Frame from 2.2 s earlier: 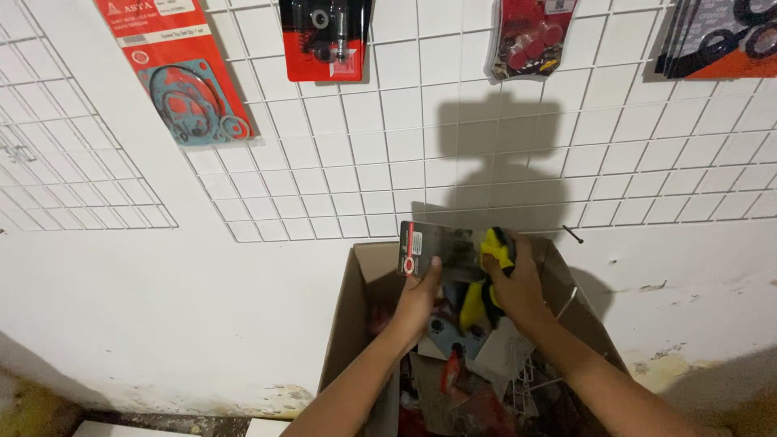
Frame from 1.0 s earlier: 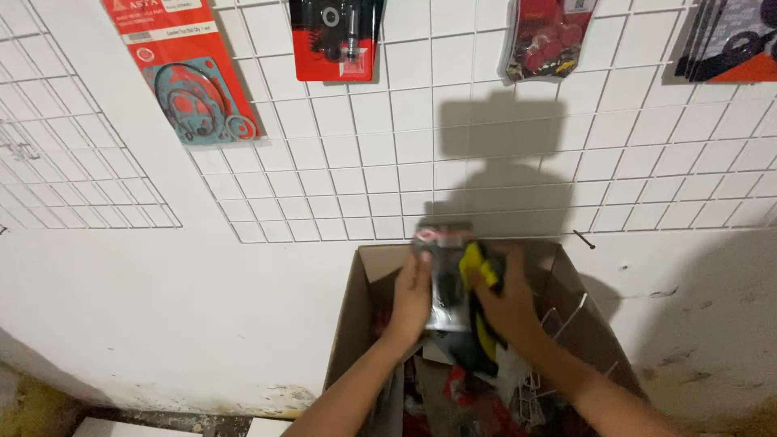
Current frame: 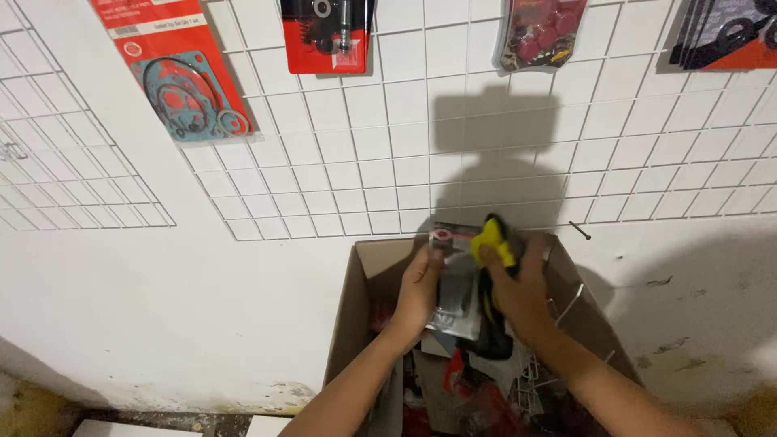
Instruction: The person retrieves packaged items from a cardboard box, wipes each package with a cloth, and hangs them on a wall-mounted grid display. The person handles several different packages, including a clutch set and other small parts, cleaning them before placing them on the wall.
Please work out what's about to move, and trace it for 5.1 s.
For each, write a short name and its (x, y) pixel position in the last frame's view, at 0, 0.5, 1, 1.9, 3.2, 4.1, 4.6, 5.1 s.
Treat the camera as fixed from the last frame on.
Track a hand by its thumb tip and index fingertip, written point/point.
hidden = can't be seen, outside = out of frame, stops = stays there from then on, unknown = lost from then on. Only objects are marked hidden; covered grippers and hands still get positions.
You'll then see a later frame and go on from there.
small gray blister pack with red stripe: (455, 280) (458, 302) (466, 302) (463, 310) (454, 272) (463, 291) (437, 253) (430, 256)
yellow and dark gray cloth: (494, 273) (497, 265) (498, 267) (480, 268) (503, 251) (493, 245) (455, 302) (471, 292)
left hand: (441, 252)/(450, 237) (453, 275)/(455, 271) (457, 279)/(462, 269) (458, 278)/(465, 271) (439, 249)/(446, 248) (443, 264)/(464, 279) (415, 244)/(452, 259) (408, 240)/(455, 261)
right hand: (475, 242)/(512, 238) (479, 259)/(489, 226) (482, 252)/(483, 230) (472, 272)/(456, 245) (492, 256)/(485, 223) (485, 251)/(492, 218) (448, 318)/(427, 275) (445, 322)/(423, 289)

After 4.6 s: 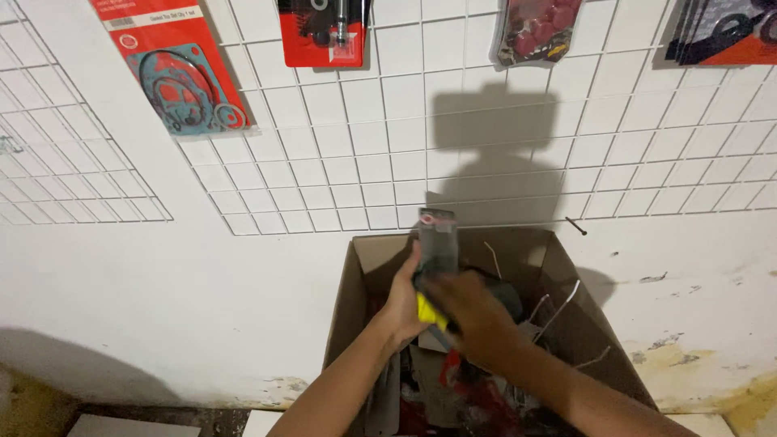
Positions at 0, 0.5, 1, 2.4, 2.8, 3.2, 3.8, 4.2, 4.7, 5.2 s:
small gray blister pack with red stripe: (438, 255) (432, 257) (442, 260) (459, 275) (441, 258) (465, 287) (469, 300) (466, 302) (462, 283) (466, 293)
yellow and dark gray cloth: (455, 303) (472, 293) (460, 294) (492, 270) (476, 294) (503, 268) (486, 272) (484, 281) (495, 257) (496, 284)
left hand: (417, 245)/(453, 260) (410, 241)/(457, 263) (414, 245)/(459, 260) (445, 254)/(454, 246) (427, 246)/(439, 241) (450, 267)/(447, 255) (468, 269)/(467, 249) (468, 278)/(466, 253) (456, 251)/(440, 238) (460, 262)/(453, 244)
right hand: (448, 319)/(428, 276) (446, 324)/(424, 290) (449, 310)/(430, 275) (484, 254)/(498, 248) (464, 263)/(479, 254) (486, 241)/(505, 245) (472, 266)/(462, 244) (473, 274)/(456, 251) (489, 267)/(479, 241) (486, 279)/(470, 258)

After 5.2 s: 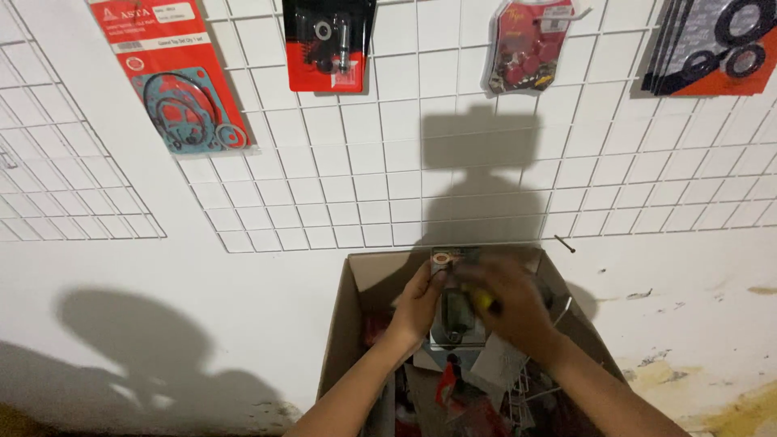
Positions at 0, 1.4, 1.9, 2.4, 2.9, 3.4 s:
small gray blister pack with red stripe: (456, 301) (422, 270) (415, 267) (416, 265) (442, 289) (416, 276)
yellow and dark gray cloth: (486, 291) (468, 293) (501, 316) (500, 315) (480, 289) (463, 311)
left hand: (450, 270)/(443, 253) (397, 254)/(406, 237) (389, 260)/(395, 242) (389, 262)/(393, 244) (422, 270)/(424, 245) (395, 259)/(401, 242)
right hand: (475, 286)/(460, 266) (457, 306)/(456, 277) (447, 332)/(442, 299) (450, 334)/(443, 304) (464, 280)/(481, 256) (450, 298)/(465, 272)

